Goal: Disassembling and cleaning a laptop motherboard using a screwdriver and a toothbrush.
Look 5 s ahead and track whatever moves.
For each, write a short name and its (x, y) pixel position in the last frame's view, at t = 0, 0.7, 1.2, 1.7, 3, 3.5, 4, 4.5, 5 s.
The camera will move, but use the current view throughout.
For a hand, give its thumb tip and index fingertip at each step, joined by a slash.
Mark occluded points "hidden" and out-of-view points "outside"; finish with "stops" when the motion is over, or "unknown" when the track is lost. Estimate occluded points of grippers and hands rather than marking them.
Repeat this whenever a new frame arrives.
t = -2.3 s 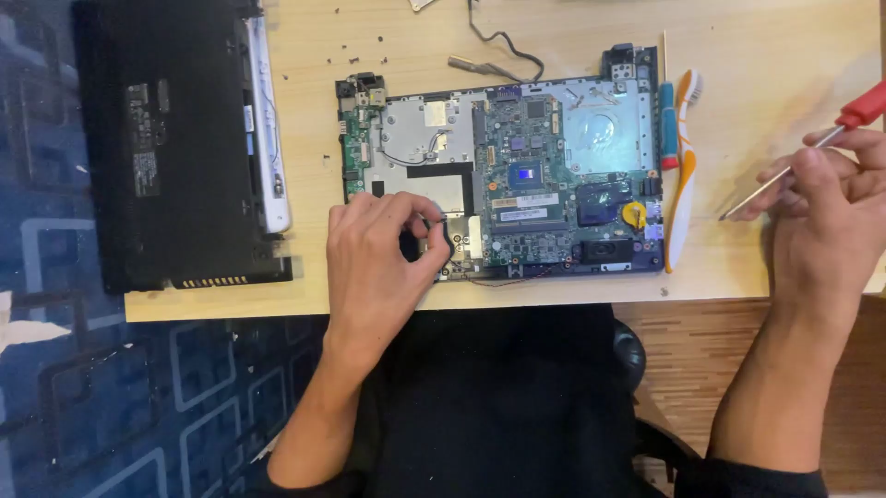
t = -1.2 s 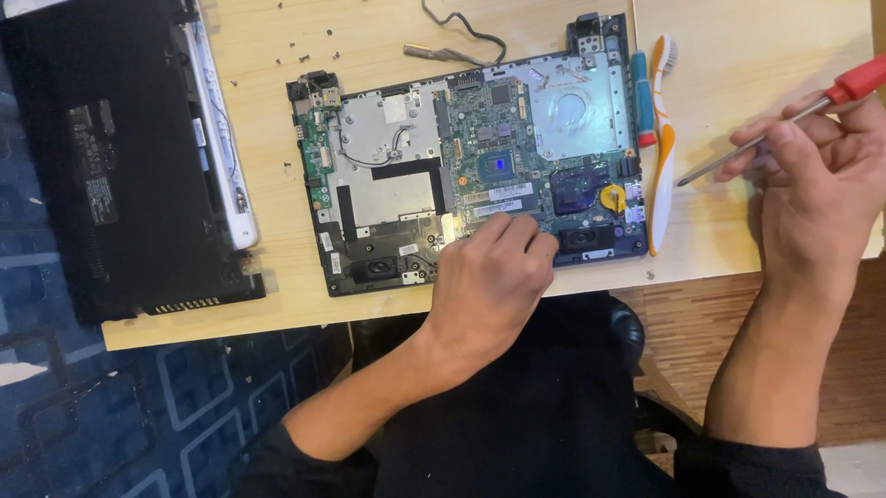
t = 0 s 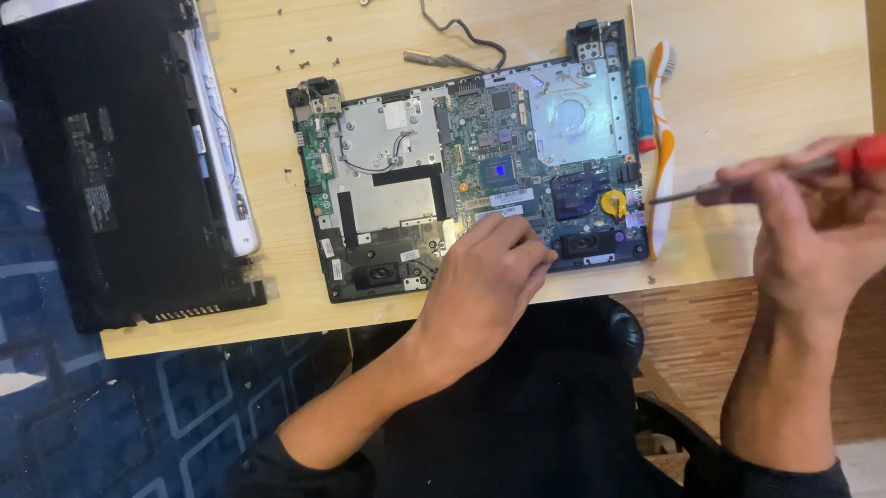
red and black screwdriver: (858, 156) (707, 246) (687, 239) (671, 240) (660, 241) (650, 245) (630, 247) (672, 279) (655, 271)
left hand: (551, 264)/(546, 263) (552, 259)/(554, 248) (549, 257)/(553, 256) (547, 251)/(547, 259) (564, 257)/(573, 250) (555, 251)/(581, 258) (554, 255)/(603, 245) (569, 258)/(594, 247) (557, 251)/(572, 263)
right hand: (767, 166)/(783, 162) (601, 257)/(641, 247) (593, 248)/(593, 246) (586, 256)/(599, 242) (578, 267)/(563, 236) (587, 263)/(576, 252) (579, 256)/(597, 246) (592, 281)/(567, 272) (592, 277)/(560, 268)

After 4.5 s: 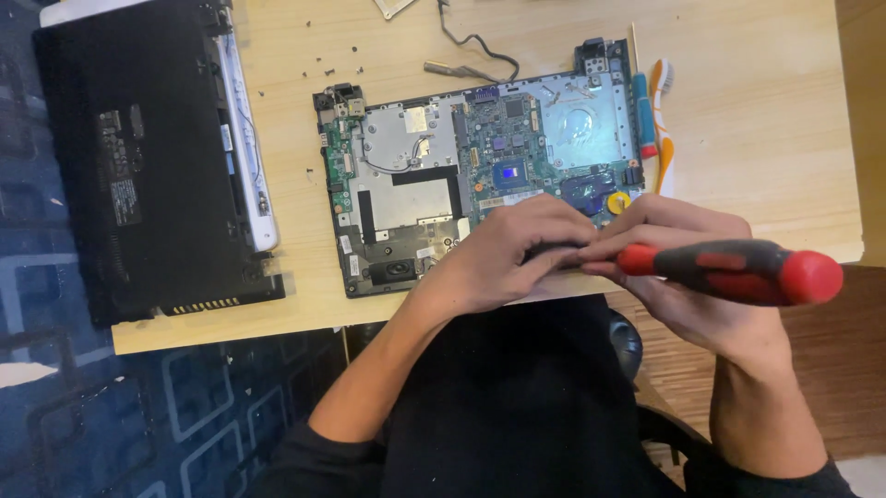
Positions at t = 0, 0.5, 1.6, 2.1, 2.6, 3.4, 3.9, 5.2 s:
red and black screwdriver: (678, 264) (662, 259) (650, 216) (744, 304) (747, 340) (739, 353) (754, 355) (705, 303)
left hand: (579, 252)/(601, 243) (566, 248)/(581, 258) (575, 257)/(576, 248) (306, 177)/(295, 178) (492, 269)/(490, 257) (470, 257)/(489, 275) (497, 256)/(497, 263) (483, 275)/(488, 293)
right hand: (604, 267)/(580, 262) (603, 266)/(573, 258) (581, 244)/(600, 240) (643, 241)/(645, 251) (661, 248)/(667, 247) (630, 262)/(641, 272) (637, 267)/(657, 277) (599, 271)/(602, 280)

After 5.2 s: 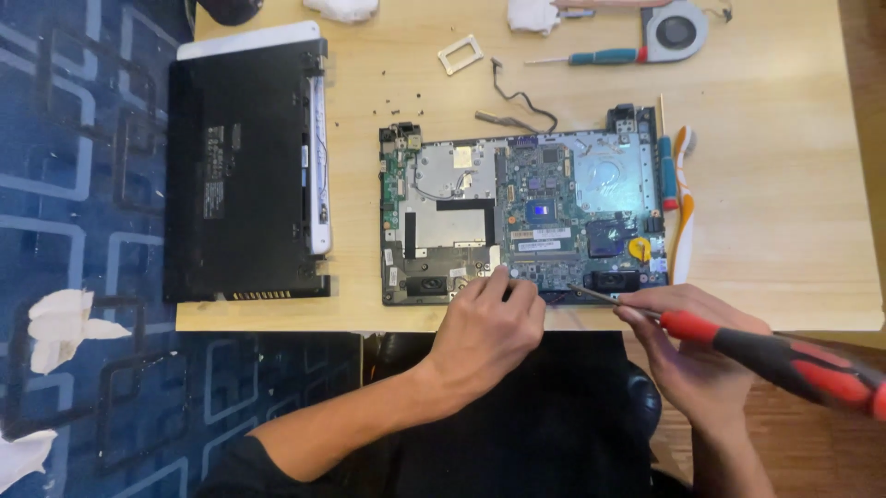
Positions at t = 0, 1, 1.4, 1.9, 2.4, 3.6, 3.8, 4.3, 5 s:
red and black screwdriver: (720, 339) (654, 279) (633, 280) (593, 270) (586, 286) (578, 280) (618, 258) (575, 266) (545, 222)
left hand: (512, 297)/(515, 314) (524, 291)/(524, 283) (519, 292)/(520, 288) (518, 281)/(524, 280) (541, 280)/(544, 270) (547, 286)/(551, 263) (541, 288)/(536, 279) (535, 271)/(544, 276) (530, 265)/(538, 271)
right hand: (621, 301)/(623, 310) (575, 288)/(570, 284) (562, 286)/(556, 288) (547, 281)/(548, 278) (540, 288)/(540, 284) (531, 283)/(554, 284) (538, 265)/(554, 277) (533, 284)/(549, 276) (548, 271)/(545, 245)

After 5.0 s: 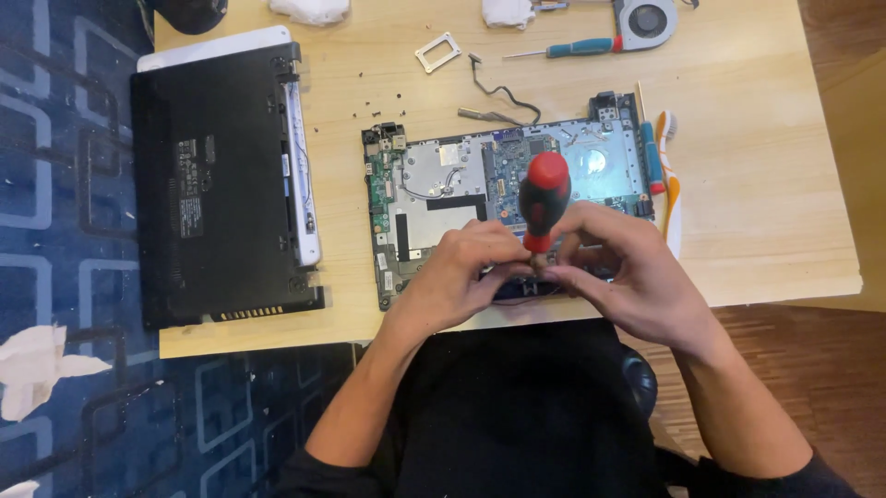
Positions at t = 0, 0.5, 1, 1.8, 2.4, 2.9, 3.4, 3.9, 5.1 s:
red and black screwdriver: (540, 221) (569, 247) (583, 268) (690, 176) (751, 148) (733, 155) stops
white and orange toothbrush: (673, 188) (673, 188) (673, 188) (715, 174) (675, 185) stops
left hand: (529, 265)/(539, 271) (545, 270)/(540, 267) (542, 275)/(543, 277) (428, 246)/(403, 205) (300, 132)/(304, 151) (318, 130)/(317, 130) (367, 136)/(359, 134) (367, 104)/(350, 112) (358, 101)/(365, 107)
right hand: (549, 270)/(543, 245) (537, 270)/(545, 259) (535, 280)/(543, 282) (686, 211)/(699, 205) (726, 185)/(743, 203) (717, 186)/(733, 201) stops

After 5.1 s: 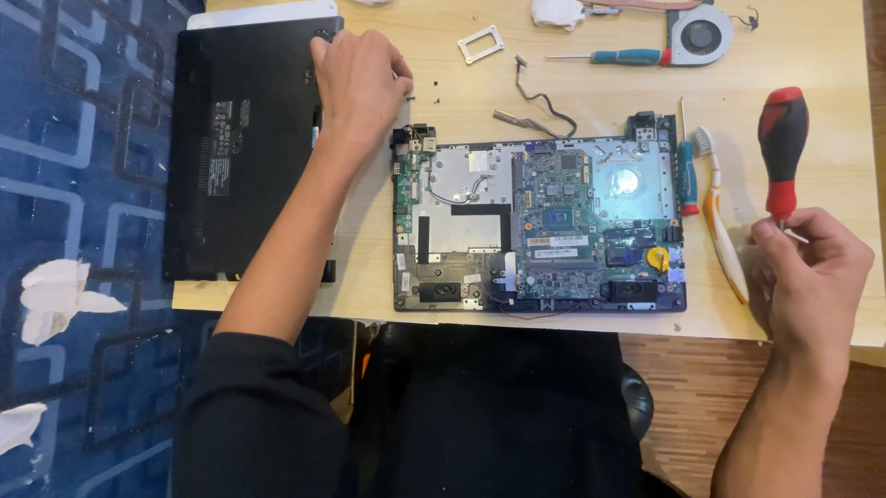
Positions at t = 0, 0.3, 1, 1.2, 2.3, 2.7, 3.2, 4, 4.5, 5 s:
red and black screwdriver: (782, 192) (782, 190) (792, 186) (797, 187) (794, 189) (798, 188) (798, 187) (807, 188) (808, 188) outside
left hand: (399, 80)/(405, 86) (418, 65)/(418, 74) (647, 199)/(673, 200) (614, 190)/(637, 185) (588, 141)/(585, 149) (580, 146)/(579, 155) (581, 138)/(596, 145) (582, 136)/(588, 146) (554, 149)/(581, 154) (566, 146)/(596, 144)
right hand: (758, 220)/(770, 234) (753, 224)/(768, 233) (763, 221)/(778, 232) (768, 219)/(782, 231) (763, 222)/(779, 231) (766, 222)/(777, 230) (765, 221)/(780, 231) (773, 222)/(787, 238) (771, 221)/(784, 237) (787, 148)/(778, 173)

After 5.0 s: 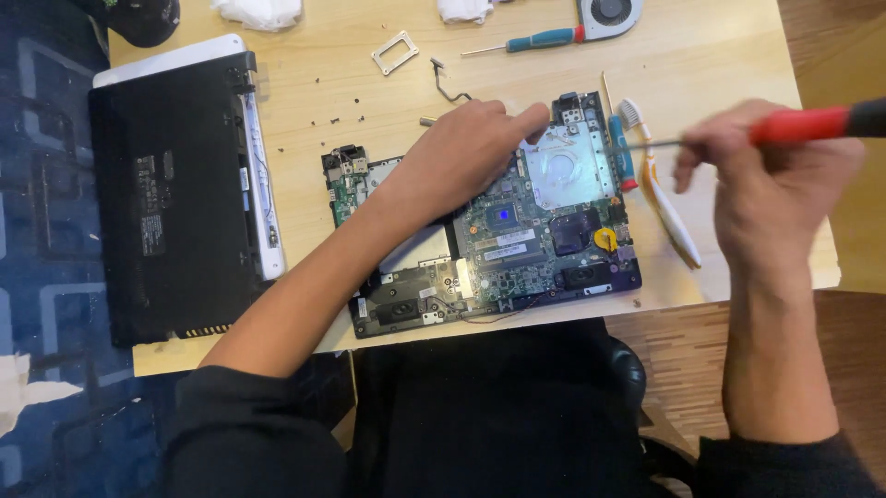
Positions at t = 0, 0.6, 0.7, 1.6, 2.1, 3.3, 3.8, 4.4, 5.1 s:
red and black screwdriver: (810, 125) (606, 70) (609, 67) (567, 60) (577, 61) (564, 59) (589, 55) (634, 35) (636, 37)
left hand: (497, 143)/(524, 137) (498, 140)/(533, 99) (497, 141)/(531, 101) (541, 144)/(519, 137) (538, 129)/(531, 123) (540, 122)/(533, 130) (394, 74)/(407, 58) (285, 147)/(282, 145) (323, 128)/(314, 127)
right hand: (701, 114)/(696, 141) (548, 99)/(547, 112) (550, 98)/(550, 109) (506, 115)/(542, 104) (508, 120)/(546, 112) (515, 115)/(538, 104) (524, 110)/(545, 111) (552, 74)/(561, 86) (552, 73)/(567, 84)

